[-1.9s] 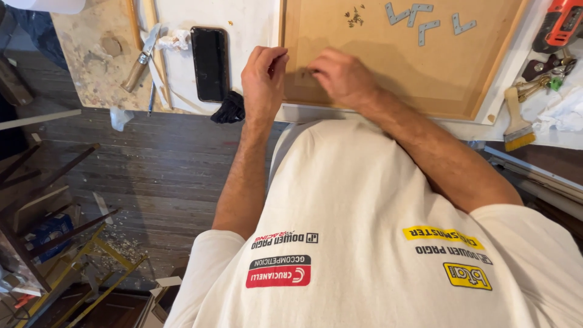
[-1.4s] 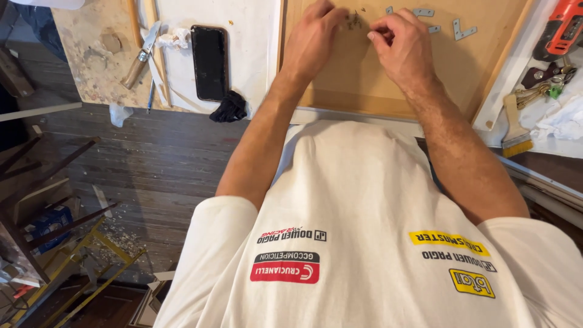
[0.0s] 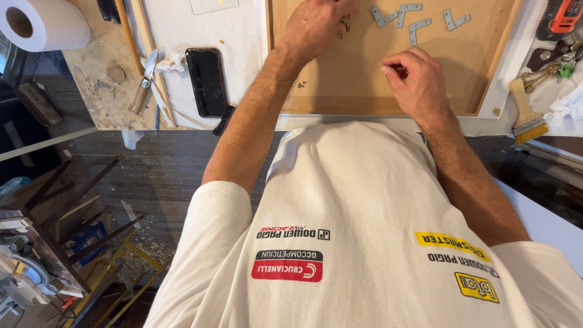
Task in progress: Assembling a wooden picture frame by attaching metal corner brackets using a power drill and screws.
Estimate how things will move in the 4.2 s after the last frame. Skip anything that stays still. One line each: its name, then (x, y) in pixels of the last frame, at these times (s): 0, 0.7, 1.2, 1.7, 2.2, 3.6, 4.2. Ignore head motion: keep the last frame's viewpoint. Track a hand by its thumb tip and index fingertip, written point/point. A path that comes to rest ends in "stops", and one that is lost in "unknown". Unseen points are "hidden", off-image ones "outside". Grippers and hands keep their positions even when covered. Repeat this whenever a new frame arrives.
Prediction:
left hand: (332, 26)/(350, 11) (322, 30)/(328, 23) (325, 27)/(326, 18) unknown
right hand: (385, 68)/(386, 64) (385, 68)/(385, 65) (386, 70)/(386, 67) (391, 73)/(391, 70) (391, 78)/(391, 74) (385, 86)/(384, 82) (377, 81)/(376, 78)

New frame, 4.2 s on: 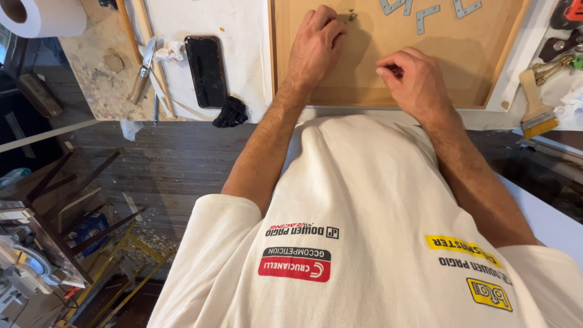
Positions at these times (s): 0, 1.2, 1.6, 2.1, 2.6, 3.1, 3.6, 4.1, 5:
L-shaped metal corner bracket: (389, 8) (389, 8) (389, 8) (389, 8) (389, 8) (389, 8) (389, 8) (389, 8) outside
left hand: (339, 31)/(340, 32) (324, 44)/(333, 32) (261, 52)/(255, 40) (253, 59)/(248, 48) (252, 76)/(247, 65) (271, 57)/(268, 45) (273, 69)/(259, 57) (278, 107)/(267, 86) (279, 97)/(271, 76)
right hand: (381, 69)/(380, 66) (380, 61)/(375, 49) (340, 41)/(342, 50) (426, 71)/(421, 74) (363, 5)/(357, 14) outside (414, 78)/(416, 69) (453, 109)/(496, 73) (396, 9)/outside

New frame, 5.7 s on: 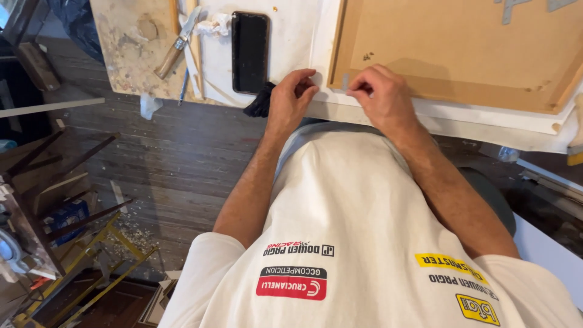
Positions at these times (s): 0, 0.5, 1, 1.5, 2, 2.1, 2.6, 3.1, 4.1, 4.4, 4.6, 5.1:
L-shaped metal corner bracket: (346, 85) (339, 83) (333, 84) stops
left hand: (316, 88)/(314, 71) (327, 96)/(329, 69) (330, 91)/(331, 73) (329, 90)/(334, 71) (329, 90)/(333, 71) (329, 90)/(332, 71) (330, 91)/(333, 72) (330, 91)/(333, 72) (330, 95)/(328, 64) (306, 67)/(306, 53) (298, 60)/(305, 55) (300, 56)/(308, 59)
right hand: (349, 91)/(353, 86) (345, 94)/(354, 79) (340, 90)/(344, 85) (340, 91)/(344, 85) (340, 92)/(347, 86) (341, 92)/(346, 86) (340, 92)/(346, 87) (341, 92)/(347, 87) (341, 94)/(348, 86) (394, 76)/(404, 67) outside outside

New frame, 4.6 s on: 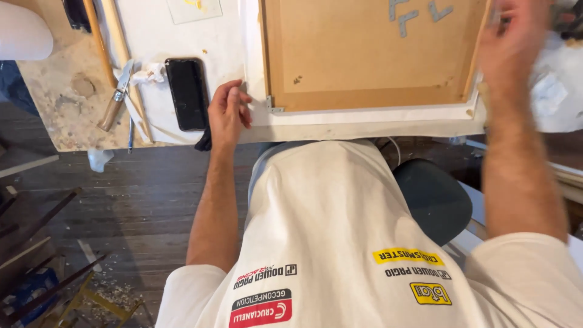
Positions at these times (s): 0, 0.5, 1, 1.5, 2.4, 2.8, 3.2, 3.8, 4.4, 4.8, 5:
orange and black cordless drill: (567, 18) (558, 4) (448, 83) (259, 147) (299, 150) (343, 150) (338, 157) (295, 166) (295, 138) (279, 125) (278, 116)
small brass screw: hidden hidden hidden hidden hidden hidden (311, 100) (286, 134) (287, 122) (280, 113) (280, 106)
left hand: (234, 89)/(242, 83) (235, 85)/(244, 86) (233, 84)/(241, 85) (237, 92)/(245, 89) (294, 83)/(294, 83) (302, 82)/(305, 80) (306, 97)/(297, 79) (283, 131)/(287, 125) (265, 112)/(252, 103) (273, 101)/(254, 96) (275, 99)/(253, 94)
right hand: (500, 20)/(498, 10) (526, 40)/outside (455, 85)/(440, 57) (349, 125)/(325, 108) (360, 122)/(358, 115) (371, 134)/(368, 128) (366, 146)/(361, 136) (339, 168)/(344, 158) (335, 154)/(343, 157) (317, 154)/(323, 144) (318, 148)/(323, 140)

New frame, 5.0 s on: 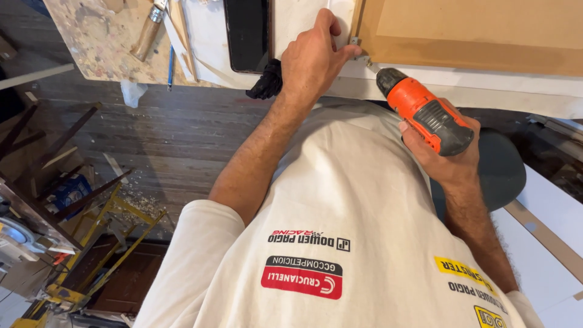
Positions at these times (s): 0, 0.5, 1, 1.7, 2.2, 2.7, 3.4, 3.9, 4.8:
orange and black cordless drill: (424, 112) (422, 100) (430, 100) (433, 104) (427, 104) (404, 96) (397, 93) (390, 94) (379, 95)
small brass screw: (368, 61) (370, 50) (377, 45) (380, 49) (375, 53) (361, 47) (359, 44) stops
left hand: (360, 48)/(332, 37) (362, 50)/(334, 41) (360, 48)/(339, 48) (355, 46)/(342, 55) (356, 45)/(344, 56) (356, 44)/(343, 51) stops
right hand: (407, 124)/(415, 115) (404, 112)/(411, 100) (408, 111)/(424, 121) (411, 113)/(417, 127) (409, 114)/(421, 121) (393, 112)/(400, 94) (394, 115)/(404, 91) (391, 107)/(404, 93) (373, 111)/(399, 94)

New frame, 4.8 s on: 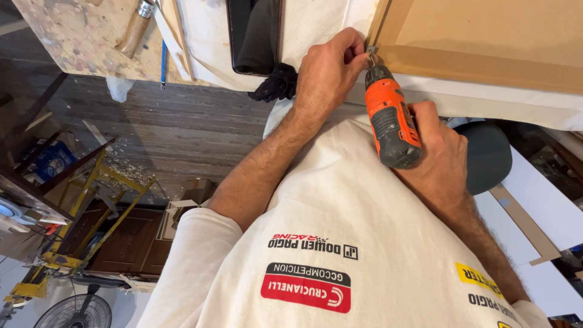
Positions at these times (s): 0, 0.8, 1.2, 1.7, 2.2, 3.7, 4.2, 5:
orange and black cordless drill: (391, 117) (397, 115) (399, 113) (402, 112) (404, 108) (557, 150) (557, 154) (469, 146)
L-shaped metal corner bracket: (372, 52) (373, 52) (374, 52) (374, 51) (373, 53) (379, 82) stops
small brass screw: hidden hidden hidden hidden hidden (483, 121) (482, 113) (400, 120)
left hand: (367, 58)/(355, 61) (368, 58)/(356, 61) (368, 58)/(357, 60) (370, 59)/(357, 61) (371, 60)/(357, 61) (458, 117)/(467, 138) (462, 103)/(478, 103) (393, 114)/(407, 114)
right hand: (384, 133)/(412, 118) (394, 128)/(419, 119) (395, 121)/(422, 120) (402, 123)/(424, 116) (400, 120)/(421, 110) (512, 158)/(529, 168) (515, 156)/(531, 168) (469, 165)/(470, 143)

